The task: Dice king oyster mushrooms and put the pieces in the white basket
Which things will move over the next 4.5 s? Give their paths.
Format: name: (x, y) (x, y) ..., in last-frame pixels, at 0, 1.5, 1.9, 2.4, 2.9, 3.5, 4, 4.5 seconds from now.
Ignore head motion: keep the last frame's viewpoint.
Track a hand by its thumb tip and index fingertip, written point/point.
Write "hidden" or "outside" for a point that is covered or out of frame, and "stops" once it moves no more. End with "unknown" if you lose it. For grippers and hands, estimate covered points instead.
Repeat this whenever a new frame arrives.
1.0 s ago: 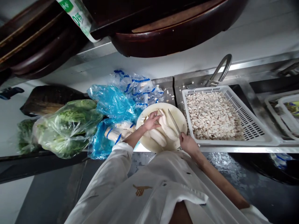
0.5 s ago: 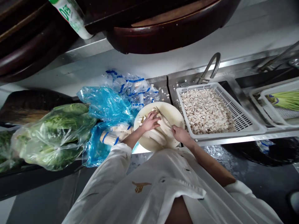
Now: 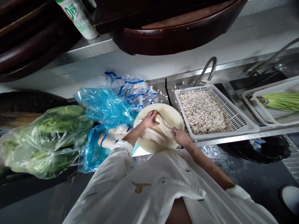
steel cleaver: (167, 126) (170, 121) (171, 120) (172, 119) (165, 123) (171, 121) (174, 122) (170, 127)
bunch of long king oyster mushroom stems: (159, 131) (162, 132) (163, 132) (162, 132) (161, 134) (163, 133) stops
left hand: (159, 124)/(159, 114) (158, 127)/(163, 121) (160, 125)/(162, 122) (159, 126)/(159, 122) (158, 125)/(158, 122) (161, 131)/(162, 122) (161, 130)/(166, 126) (161, 125)/(162, 122)
right hand: (173, 130)/(174, 131) (176, 131)/(178, 133) (178, 130)/(179, 134) (179, 130)/(179, 134) (175, 132)/(176, 135) (180, 129)/(181, 133) (182, 130)/(182, 133) (178, 136)/(179, 139)

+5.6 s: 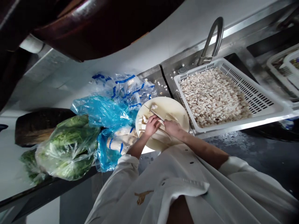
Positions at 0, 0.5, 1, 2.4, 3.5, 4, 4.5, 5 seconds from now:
steel cleaver: (157, 116) (166, 121) (178, 118) (167, 116) (165, 114) (167, 116) (162, 113) (170, 119)
left hand: (160, 122)/(160, 120) (161, 123)/(161, 120) (160, 125)/(160, 123) (166, 128)/(166, 120) (165, 122)/(166, 118) (166, 122)/(167, 119) (166, 121)/(167, 120) (162, 125)/(159, 121)
right hand: (165, 124)/(167, 125) (175, 131)/(178, 132) (187, 130)/(189, 132) (176, 125)/(178, 126) (174, 122)/(176, 123) (177, 126)/(180, 127) (172, 121)/(174, 122) (180, 129)/(183, 131)

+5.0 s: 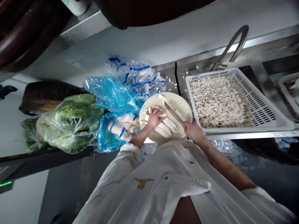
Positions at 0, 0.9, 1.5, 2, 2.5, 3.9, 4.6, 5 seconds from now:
steel cleaver: (174, 114) (170, 113) (167, 112) (168, 115) (166, 112) (166, 119) (164, 123) (163, 122)
left hand: (165, 119)/(163, 114) (166, 120)/(166, 115) (164, 119)/(165, 115) (163, 118)/(164, 116) (163, 118)/(164, 116) (151, 126)/(152, 120) (153, 127)/(153, 122) (150, 125)/(151, 120)
right hand: (182, 125)/(184, 128) (178, 122)/(179, 124) (175, 123)/(178, 125) (176, 125)/(179, 127) (172, 121)/(174, 123) (176, 130)/(179, 132) (174, 131)/(177, 133) (173, 131)/(176, 134)

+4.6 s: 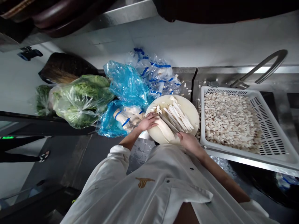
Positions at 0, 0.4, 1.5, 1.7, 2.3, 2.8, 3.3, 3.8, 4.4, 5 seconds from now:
steel cleaver: (170, 124) (169, 123) (163, 119) (162, 119) (163, 121) (167, 126) (162, 123) (164, 123) (160, 124) (161, 121)
left hand: (158, 125)/(159, 120) (155, 122)/(157, 118) (156, 122)/(158, 119) (156, 122)/(158, 119) (156, 122)/(157, 119) (156, 122)/(157, 120) (155, 122)/(157, 120) (154, 122)/(156, 120) (154, 121)/(156, 120) (152, 120)/(154, 119)
right hand: (178, 134)/(179, 138) (177, 134)/(178, 138) (171, 130)/(174, 132) (168, 129)/(171, 131) (170, 131)/(173, 134) (174, 136)/(176, 140) (167, 132)/(169, 135) (171, 134)/(174, 138) (165, 133)/(168, 136) (167, 132)/(169, 136)

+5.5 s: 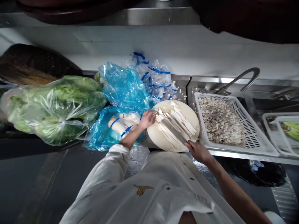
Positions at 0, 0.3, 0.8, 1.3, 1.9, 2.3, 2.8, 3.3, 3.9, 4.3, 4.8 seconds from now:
steel cleaver: (174, 132) (169, 138) (170, 134) (177, 138) (180, 135) (182, 134) (190, 120) (171, 114) (196, 111) (196, 117) (200, 118)
bunch of long king oyster mushroom stems: (175, 126) (175, 124) (177, 123) (178, 125) (176, 126) (170, 130) stops
small mushroom offcuts: (159, 114) (168, 108) (173, 105) (173, 107) (173, 107) (173, 107) (173, 107) (173, 107) (176, 103) (180, 106) (180, 106)
left hand: (154, 117)/(156, 114) (163, 111)/(165, 107) (167, 108)/(167, 103) (183, 119)/(187, 115) (177, 130)/(178, 120) (170, 129)/(169, 121) (161, 116)/(163, 113) (165, 120)/(166, 118) (173, 106)/(173, 99) (176, 108)/(175, 105) (177, 109)/(178, 106)
right hand: (184, 144)/(186, 148) (178, 148)/(179, 151) (184, 144)/(184, 146) (183, 147)/(183, 149) (194, 139)/(195, 138) (193, 129)/(193, 127) (207, 125)/(209, 125) (183, 115)/(186, 117) (209, 117)/(212, 122) (206, 126)/(205, 130) (207, 131)/(205, 134)

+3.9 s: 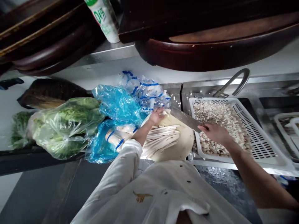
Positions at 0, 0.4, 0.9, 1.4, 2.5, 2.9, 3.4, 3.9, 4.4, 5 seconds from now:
steel cleaver: (186, 120) (187, 126) (191, 127) (193, 138) (188, 137) (193, 142) (189, 134) (185, 136) (187, 138) (196, 141)
small mushroom offcuts: (164, 114) (169, 117) (168, 116) (183, 128) (178, 130) (181, 127) (179, 128) (177, 129) (182, 124) (185, 125)
left hand: (165, 116)/(164, 109) (168, 117)/(167, 115) (169, 118)/(170, 115) (181, 129)/(182, 125) (174, 129)/(178, 128) (178, 127)/(181, 125) (177, 127)/(179, 126) (176, 127)/(177, 127) (179, 126)/(182, 121) (178, 128)/(182, 123)
right hand: (198, 126)/(203, 131) (197, 136)/(197, 140) (199, 141)/(198, 144) (196, 157)/(194, 158) (197, 154)/(196, 156) (199, 157)/(197, 160) (194, 150)/(193, 149) (192, 151)/(191, 151) (190, 152)/(190, 157) (194, 160)/(192, 159)

